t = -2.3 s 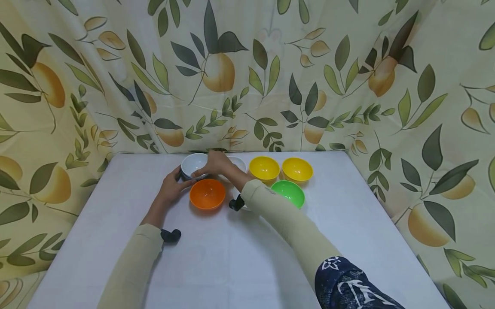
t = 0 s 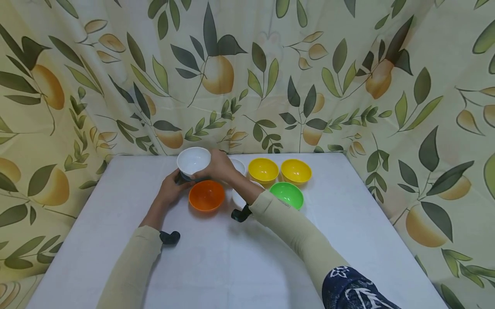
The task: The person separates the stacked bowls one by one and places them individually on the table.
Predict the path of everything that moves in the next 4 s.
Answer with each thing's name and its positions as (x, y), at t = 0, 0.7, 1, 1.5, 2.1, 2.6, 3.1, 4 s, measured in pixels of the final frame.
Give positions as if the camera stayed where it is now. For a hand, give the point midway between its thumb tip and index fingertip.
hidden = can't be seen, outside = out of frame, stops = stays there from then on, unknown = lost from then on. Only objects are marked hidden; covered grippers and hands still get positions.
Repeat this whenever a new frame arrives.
white bowl: (194, 160) (211, 167) (227, 172) (243, 178) (267, 183) (294, 188) (318, 187) (323, 197)
right hand: (206, 166) (223, 171) (238, 176) (253, 181) (279, 186) (304, 190) (326, 191) (333, 204)

